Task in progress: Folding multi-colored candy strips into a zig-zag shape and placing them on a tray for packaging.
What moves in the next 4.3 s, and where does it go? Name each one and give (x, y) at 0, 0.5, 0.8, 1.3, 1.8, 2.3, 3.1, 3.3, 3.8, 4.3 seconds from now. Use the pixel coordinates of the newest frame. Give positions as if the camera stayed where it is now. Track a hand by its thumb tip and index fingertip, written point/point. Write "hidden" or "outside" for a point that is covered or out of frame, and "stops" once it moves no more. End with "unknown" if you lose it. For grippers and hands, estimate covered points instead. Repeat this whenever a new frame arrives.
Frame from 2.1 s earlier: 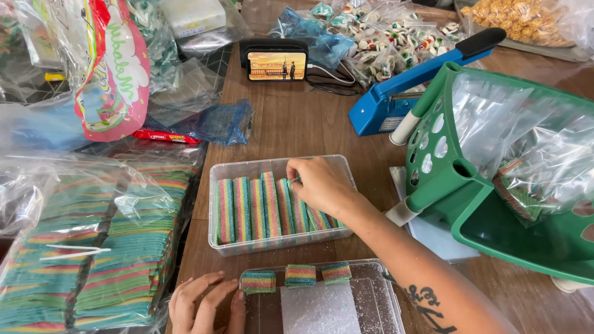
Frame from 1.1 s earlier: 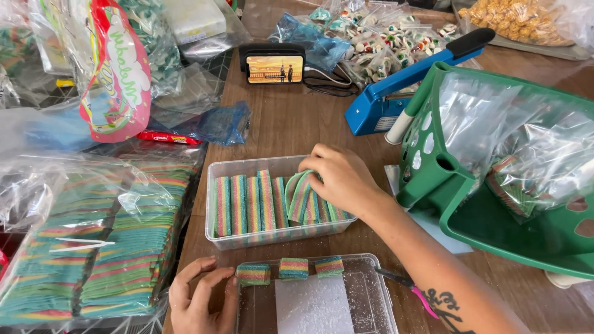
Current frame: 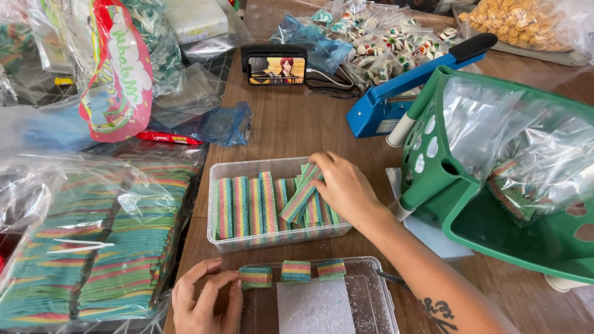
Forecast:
rainbow candy strip bunch: (301, 195) (299, 196) (299, 198) (284, 214) (231, 274) (232, 279) (244, 282) (249, 283) (301, 283) (323, 302)
left hand: (236, 279)/(240, 275) (234, 280)/(238, 276) (236, 279)/(238, 275) (276, 260)/(239, 215) (233, 276)/(227, 267) (235, 281)/(231, 273) (244, 286)/(240, 277) (250, 286)/(246, 278) (297, 284)/(299, 269) (323, 327)/(309, 315)
right hand: (314, 181)/(312, 163) (316, 180)/(318, 164) (314, 180)/(310, 169) (287, 202)/(290, 204) (320, 185)/(318, 165) (315, 209)/(306, 169) (316, 193)/(296, 207) (318, 196)/(303, 205) (315, 274)/(316, 268) (327, 305)/(338, 299)

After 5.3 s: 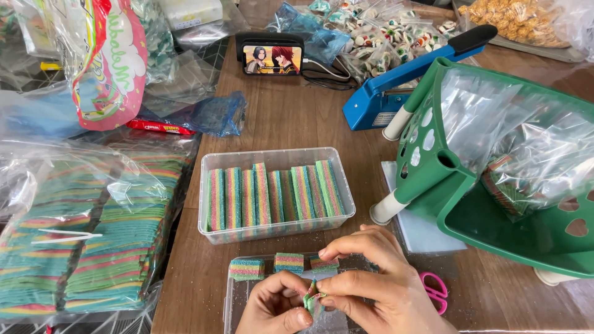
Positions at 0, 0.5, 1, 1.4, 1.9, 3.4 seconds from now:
rainbow candy strip bunch: (312, 300) (324, 316) (351, 300) (356, 275) (351, 300) (364, 329)
left hand: (309, 315)/(307, 295) (326, 329)/(319, 305) (327, 312)/(333, 305) (329, 313)/(326, 290) (340, 320)/(347, 320) (363, 323)/(369, 320)
right hand: (321, 294)/(325, 293) (331, 294)/(315, 298) (375, 277)/(379, 276) (388, 251)/(394, 253) (371, 300)/(379, 291) (386, 319)/(371, 326)

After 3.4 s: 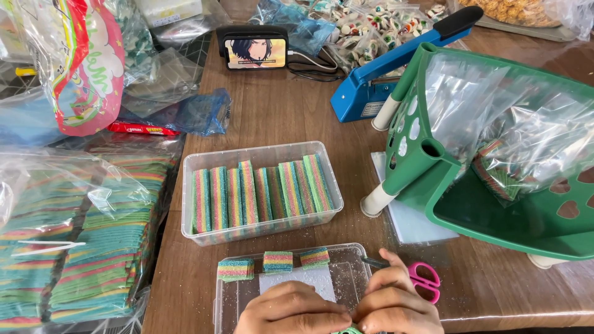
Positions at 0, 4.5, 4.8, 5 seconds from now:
rainbow candy strip bunch: (350, 329) hidden (347, 314) (346, 299)
pink-handled scissors: (413, 276) hidden (419, 309) (417, 260)
left hand: (347, 326)/(353, 321) (342, 330)/outside (330, 305)/(347, 305) (336, 301)/(344, 288)

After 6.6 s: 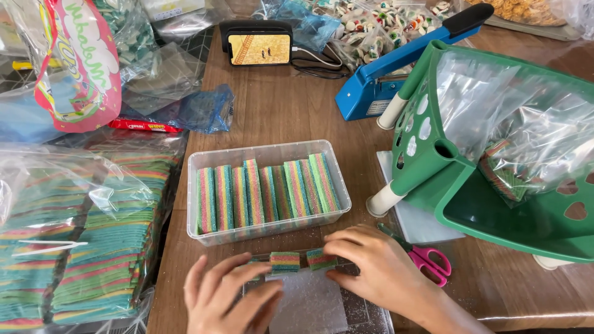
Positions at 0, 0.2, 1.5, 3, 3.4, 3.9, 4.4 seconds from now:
rainbow candy strip bunch: (304, 187) (304, 187) (304, 187) (297, 186) (319, 189) (366, 310) (354, 305)
left hand: (282, 286)/(281, 284) (315, 270)/(312, 280) (218, 284)/(224, 271) (217, 271)/(231, 265) (236, 277)/(241, 272) (349, 317)/(350, 302) (349, 314)/(344, 297)
right hand: (329, 275)/(325, 253) (340, 267)/(331, 249) (301, 192)/(294, 164) (296, 174)/(300, 170) (336, 184)/(336, 181) (372, 307)/(380, 294) (359, 304)/(369, 301)

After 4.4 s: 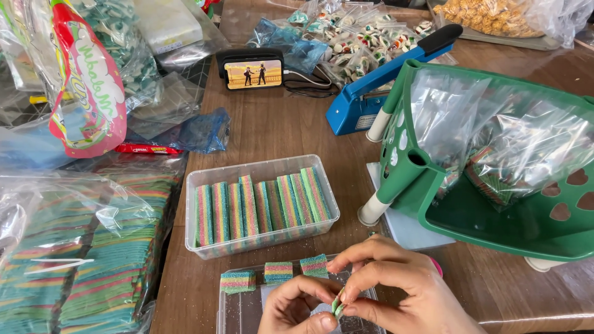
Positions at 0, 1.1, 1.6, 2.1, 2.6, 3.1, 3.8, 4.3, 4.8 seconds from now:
rainbow candy strip bunch: (338, 306) (354, 315) (350, 278) (346, 276) (340, 288) (345, 312) (344, 326) (353, 333) (331, 307)
pink-handled scissors: (433, 266) (433, 266) (433, 266) (433, 266) (433, 266) (433, 266) (433, 266) (433, 266) (412, 263)
left hand: (334, 316)/(331, 301) (337, 326)/(340, 312) (325, 321)/(326, 293) (311, 304)/(311, 284) (333, 317)/(333, 303) (329, 322)/(332, 307) (329, 324)/(343, 305) (338, 322)/(353, 310) (328, 307)/(329, 292)
right hand: (338, 303)/(347, 300) (359, 298)/(360, 300) (377, 257)/(375, 249) (387, 258)/(382, 254) (367, 282)/(370, 272) (364, 315)/(366, 303) (359, 329)/(358, 319) (360, 307)/(358, 317) (417, 286)/(423, 256)

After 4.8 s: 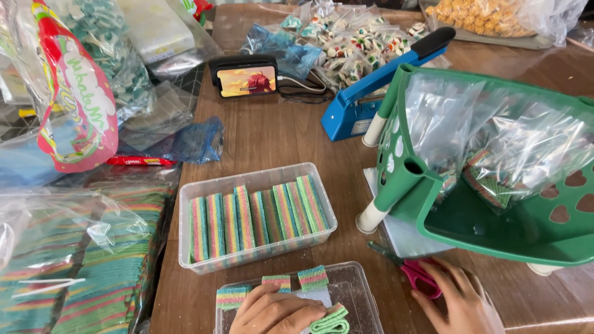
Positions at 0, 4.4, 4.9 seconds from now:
rainbow candy strip bunch: (329, 321) (339, 311) hidden
pink-handled scissors: (410, 270) (422, 277) (405, 268)
left hand: (326, 321)/(326, 305) (337, 309)/(338, 303) unknown
right hand: (416, 293)/(421, 262) (434, 311)/(440, 281) outside

